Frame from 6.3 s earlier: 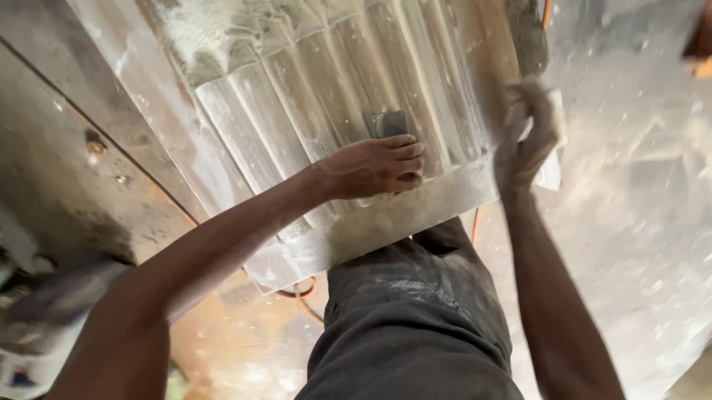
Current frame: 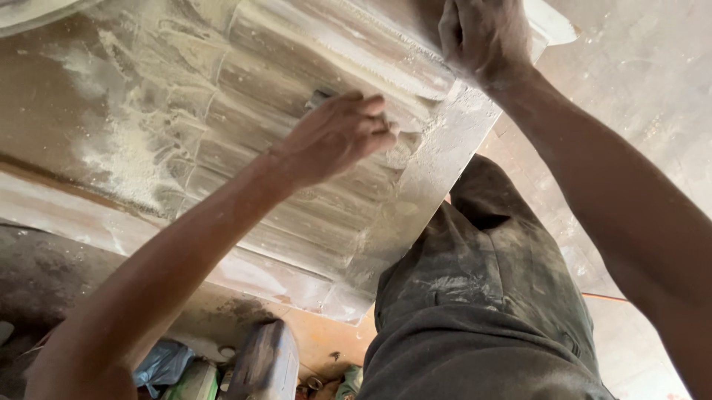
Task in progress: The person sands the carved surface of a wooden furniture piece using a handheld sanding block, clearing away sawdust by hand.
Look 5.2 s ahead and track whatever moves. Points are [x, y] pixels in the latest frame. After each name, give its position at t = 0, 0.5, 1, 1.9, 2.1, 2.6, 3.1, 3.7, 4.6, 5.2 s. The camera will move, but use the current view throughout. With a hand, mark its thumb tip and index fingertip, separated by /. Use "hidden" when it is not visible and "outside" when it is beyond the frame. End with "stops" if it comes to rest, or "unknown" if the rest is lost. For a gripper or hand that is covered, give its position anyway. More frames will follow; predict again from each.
folded gray sandpaper: [324, 101] [327, 114] [336, 110] [292, 97] [282, 94] [244, 13] [263, 30] [363, 76] [344, 55] [371, 105]
left hand: [386, 140]/[389, 142] [380, 148]/[384, 147] [368, 143]/[372, 139] [232, 57]/[243, 66] [326, 126]/[336, 120] [299, 49]/[324, 48] [346, 62]/[362, 65] [409, 116]/[428, 111] [394, 107]/[403, 104] [407, 125]/[419, 125]

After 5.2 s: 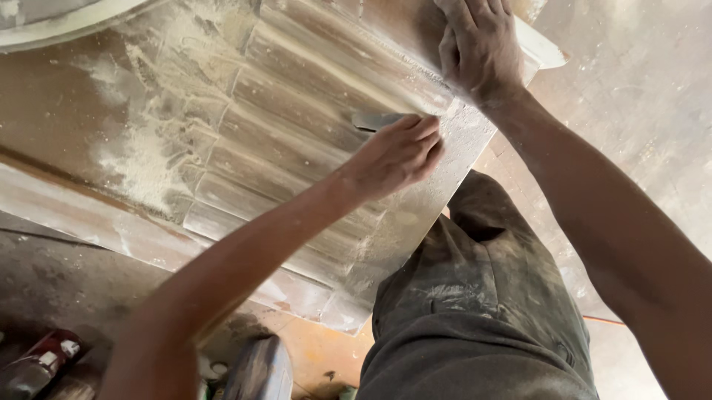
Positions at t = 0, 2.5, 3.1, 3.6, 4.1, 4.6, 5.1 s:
folded gray sandpaper: [376, 121] [325, 80] [343, 92] [322, 55] [349, 80] [374, 104] [358, 117]
left hand: [410, 141]/[421, 141] [391, 122]/[401, 114] [393, 124]/[388, 127] [388, 107]/[395, 104] [410, 128]/[418, 126] [417, 149]/[422, 142] [384, 159]/[388, 162]
right hand: [457, 29]/[444, 4] [463, 35]/[463, 39] [458, 28]/outside [460, 26]/[449, 9] [462, 27]/[450, 6] [464, 28]/[453, 10] [465, 25]/[452, 2]

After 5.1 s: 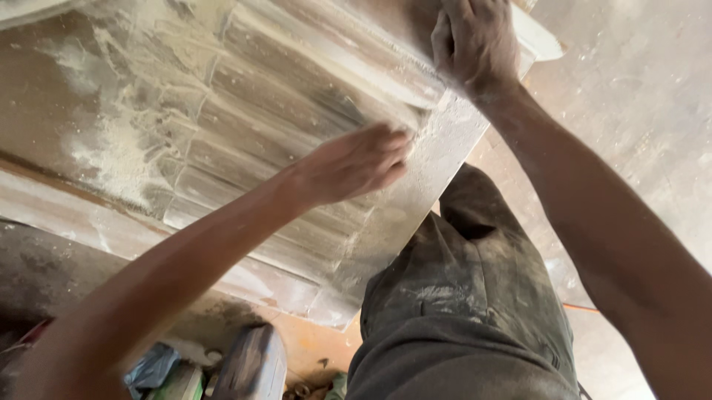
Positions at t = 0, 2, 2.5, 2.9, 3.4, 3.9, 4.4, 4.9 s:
folded gray sandpaper: [346, 111] [334, 76] [329, 62] [245, 15] [251, 18] [396, 111] [325, 101] [345, 98]
left hand: [373, 156]/[377, 159] [389, 118]/[399, 114] [376, 102]/[384, 110] [316, 62]/[322, 66] [325, 58]/[325, 69] [393, 156]/[414, 151] [225, 56]/[203, 36] [203, 71]/[188, 63]

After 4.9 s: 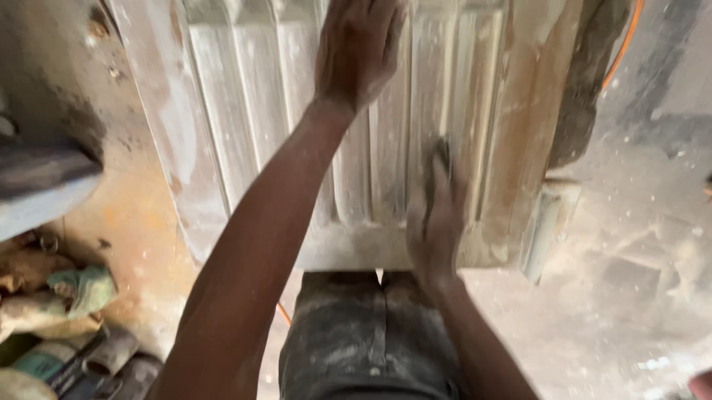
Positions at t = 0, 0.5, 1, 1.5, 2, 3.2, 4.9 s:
folded gray sandpaper: [438, 159] [437, 142] [442, 130] [443, 100] [448, 108] [440, 131] [442, 70]
left hand: [399, 10]/outside [403, 8]/outside [404, 19]/[400, 20] [406, 8]/[403, 13] [405, 9]/[395, 15] [399, 5]/[393, 7] unknown
right hand: [422, 183]/[435, 144] [425, 155]/[430, 121] [435, 167]/[433, 125] [440, 127]/[441, 85] [443, 139]/[441, 100] [427, 158]/[433, 115] [401, 140]/[435, 91]

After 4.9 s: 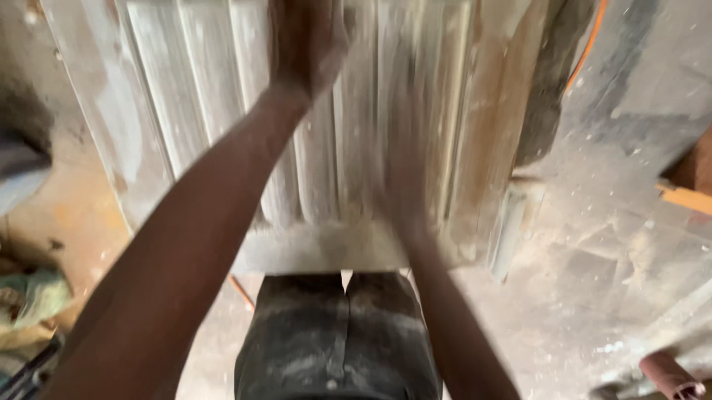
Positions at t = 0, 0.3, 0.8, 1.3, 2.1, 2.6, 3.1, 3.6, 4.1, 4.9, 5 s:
folded gray sandpaper: [405, 71] [405, 46] [406, 5] [400, 0] [409, 27] hidden hidden hidden [405, 91] [448, 106] [460, 97]
right hand: [366, 143]/[398, 93] [365, 76]/[405, 30] [355, 113]/[407, 61] [363, 96]/[391, 55] [349, 80]/[380, 27] [368, 75]/[390, 29] [369, 87]/[382, 42] [403, 68]/[409, 23] [390, 106]/[404, 64] [475, 73]/[431, 57] [472, 83]/[441, 74]

